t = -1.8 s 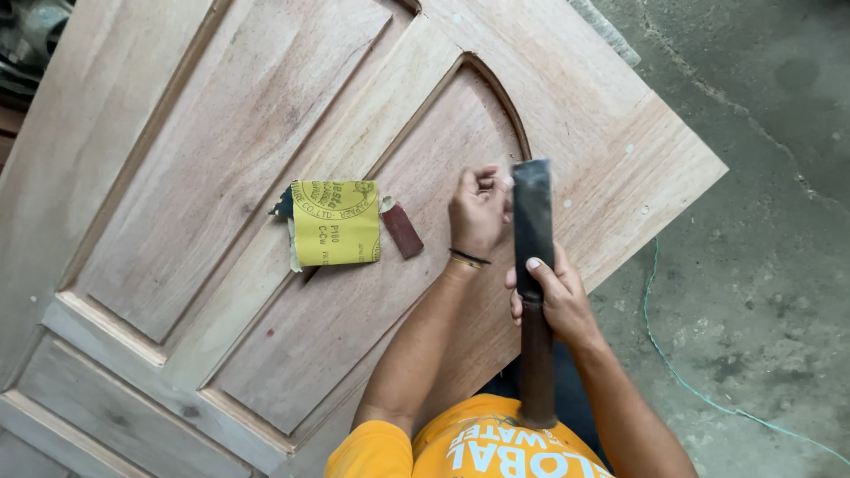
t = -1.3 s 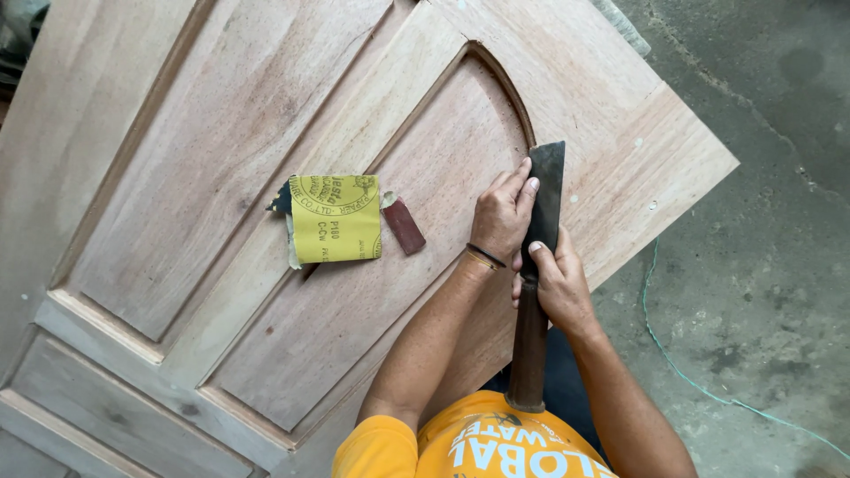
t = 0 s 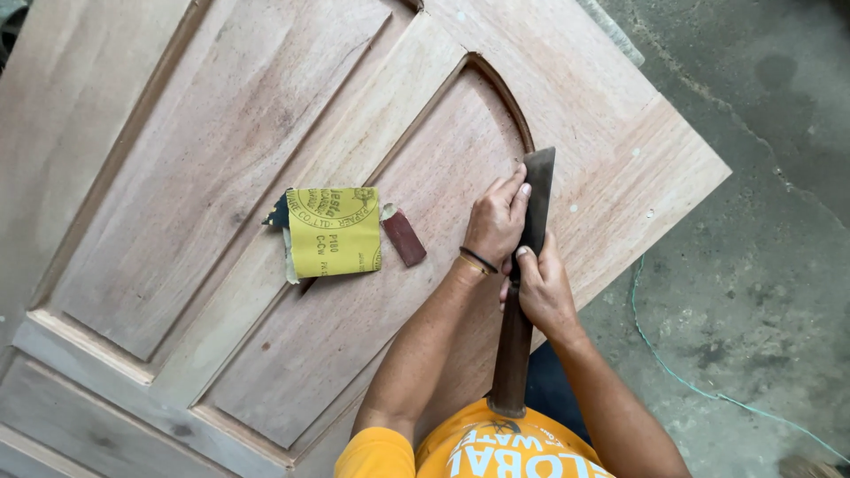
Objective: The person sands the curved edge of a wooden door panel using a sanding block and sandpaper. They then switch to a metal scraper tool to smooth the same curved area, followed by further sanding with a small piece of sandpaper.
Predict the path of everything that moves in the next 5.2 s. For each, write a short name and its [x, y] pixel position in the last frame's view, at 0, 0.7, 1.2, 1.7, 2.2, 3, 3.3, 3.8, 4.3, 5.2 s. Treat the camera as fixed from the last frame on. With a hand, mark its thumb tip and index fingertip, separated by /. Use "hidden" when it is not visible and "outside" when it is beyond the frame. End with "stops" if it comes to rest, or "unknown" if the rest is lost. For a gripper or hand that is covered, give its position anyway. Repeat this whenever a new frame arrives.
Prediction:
wide metal chisel scraper with dark handle: [522, 280] [520, 275] [518, 261] [522, 249] [534, 230] [542, 314] [544, 305] [544, 294] [546, 284] [543, 263]
left hand: [526, 187]/[526, 164] [524, 184]/[527, 162] [520, 168]/[522, 147] [519, 154]/[519, 132] [516, 143]/[511, 120] [521, 212]/[516, 217] [525, 203]/[516, 208] [523, 191]/[514, 196] [521, 180]/[516, 189] [514, 157]/[511, 168]
right hand: [523, 250]/[520, 230] [521, 245]/[519, 235] [521, 232]/[516, 222] [519, 216]/[514, 208] [528, 202]/[523, 195] [537, 281]/[550, 230] [542, 271]/[555, 222] [542, 258]/[554, 208] [542, 248]/[554, 195] [537, 226]/[547, 171]

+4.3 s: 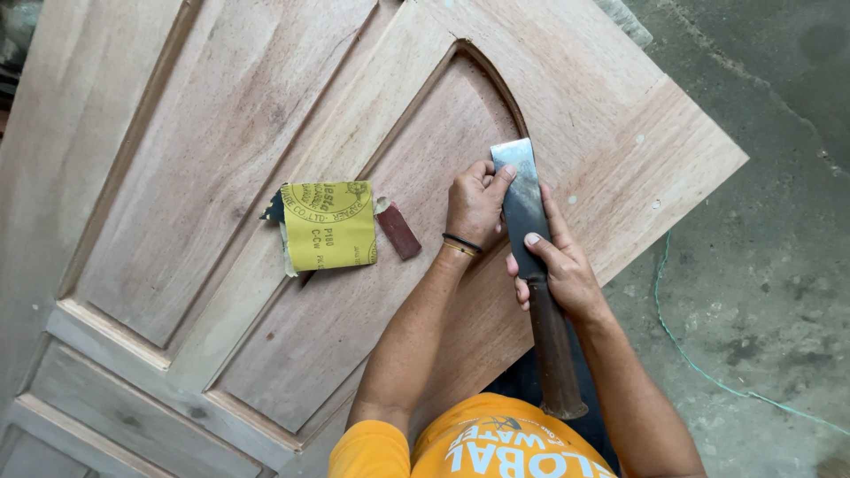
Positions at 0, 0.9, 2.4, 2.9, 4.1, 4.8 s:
wide metal chisel scraper with dark handle: [535, 276] [532, 255] [530, 206] [531, 195] [607, 154] [710, 157]
left hand: [511, 169]/[508, 178] [503, 144]/[502, 156] [485, 102]/[482, 116] [479, 95]/[478, 111] [457, 106]/[472, 114] [540, 222]/[541, 140]
right hand: [529, 239]/[543, 184] [524, 216]/[535, 159] [513, 170]/[515, 110] [510, 163]/[508, 100] [561, 128]/[527, 63] [713, 130]/[729, 94]

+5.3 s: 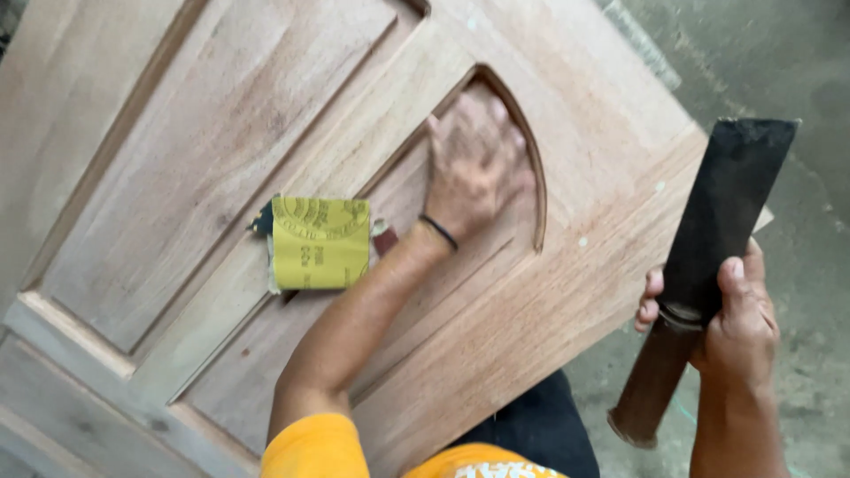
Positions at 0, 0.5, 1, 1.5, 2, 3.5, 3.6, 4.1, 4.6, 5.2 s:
wide metal chisel scraper with dark handle: [696, 285] [623, 334] [567, 391] [493, 385] [488, 375] [484, 377] [487, 386] [488, 375] stops
left hand: [534, 180]/[521, 132] [551, 277]/[541, 219] [542, 308]/[531, 251] [532, 320]/[529, 267] [530, 310]/[531, 259] [527, 299]/[529, 256] [547, 304]/[561, 252] [529, 271]/[535, 253] [525, 302]/[531, 261] [526, 300]/[530, 259]
right hand: [730, 259]/[706, 234] [669, 320]/[594, 319] [582, 361]/[578, 344] [509, 349]/[510, 330] [503, 342]/[503, 326] [497, 329]/[498, 320] [501, 327]/[502, 313] [503, 329]/[511, 303] [505, 335]/[506, 316] [504, 331]/[509, 306]

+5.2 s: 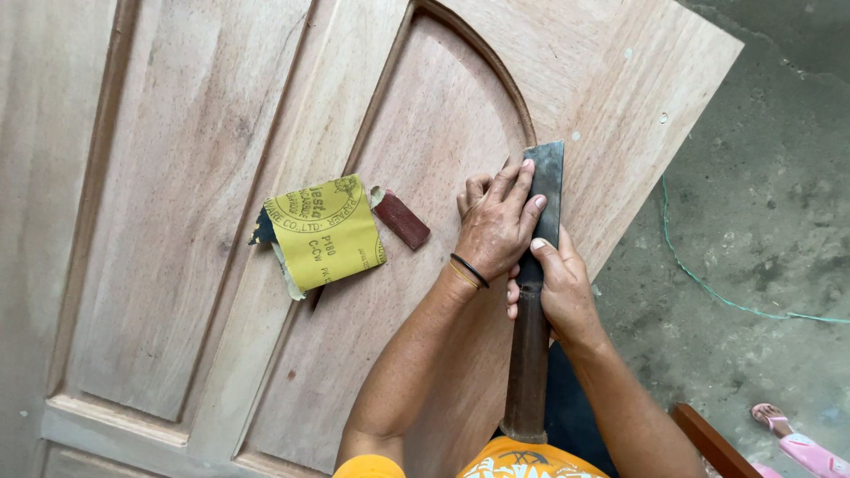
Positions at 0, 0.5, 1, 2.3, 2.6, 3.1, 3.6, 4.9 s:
wide metal chisel scraper with dark handle: [533, 288] [536, 284] [560, 298] [553, 296] [554, 293] [538, 284] [534, 279] [540, 248]
left hand: [544, 202]/[533, 164] [546, 197]/[537, 158] [526, 177]/[512, 147] [535, 221]/[506, 174] [545, 209]/[526, 167] [535, 206]/[526, 158] [533, 198]/[526, 155] [529, 167]/[517, 123]
right hand: [535, 241]/[530, 218] [536, 238]/[532, 216] [562, 245]/[555, 217] [549, 250]/[561, 196] [550, 250]/[574, 193] [534, 245]/[570, 187] [531, 238]/[569, 180] [532, 209]/[560, 145]

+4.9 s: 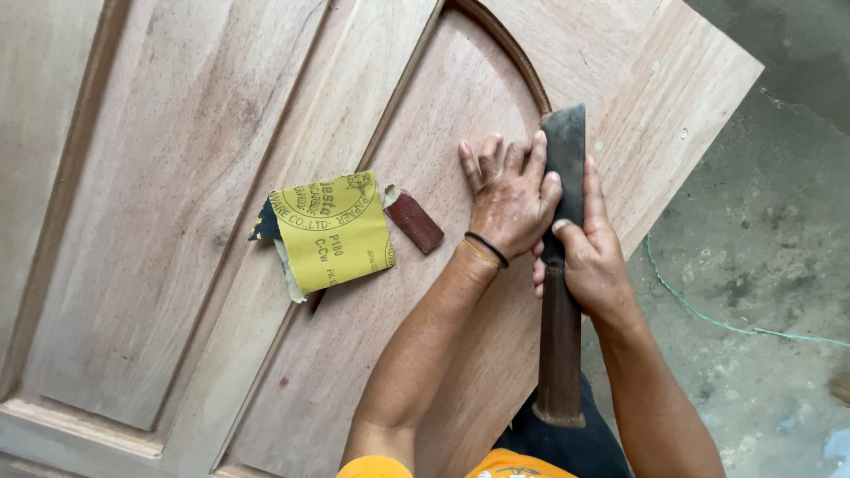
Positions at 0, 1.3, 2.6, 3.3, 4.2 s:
wide metal chisel scraper with dark handle: [562, 264] [571, 255] [589, 323] [582, 294] [581, 263]
left hand: [553, 181]/[542, 136] [557, 172]/[540, 126] [539, 214]/[528, 197] [544, 186]/[532, 178] [532, 159]/[521, 157]
right hand: [558, 225]/[590, 161] [563, 218]/[593, 151] [582, 283]/[594, 220] [580, 250]/[583, 194] [573, 221]/[574, 158]

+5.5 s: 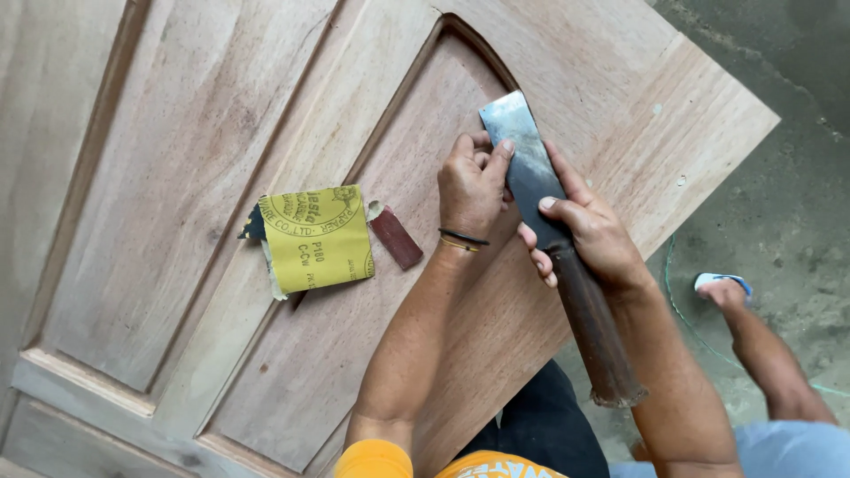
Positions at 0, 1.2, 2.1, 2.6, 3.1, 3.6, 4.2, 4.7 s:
wide metal chisel scraper with dark handle: [558, 247] [570, 290] [559, 253] [554, 235] [539, 185] [628, 260] [558, 315] [552, 320]
left hand: [509, 142]/[500, 146] [525, 188]/[516, 187] [507, 147]/[500, 149] [497, 128]/[490, 132] [469, 89]/[463, 93] [561, 188]/[534, 131] [561, 240]/[540, 188] [554, 235]/[539, 185]
right hand: [543, 206]/[543, 139] [558, 252]/[558, 189] [541, 209]/[541, 143] [534, 192]/[532, 126] [513, 150]/[506, 77] [626, 238]/[685, 165] [549, 281]/[585, 220] [542, 281]/[579, 217]

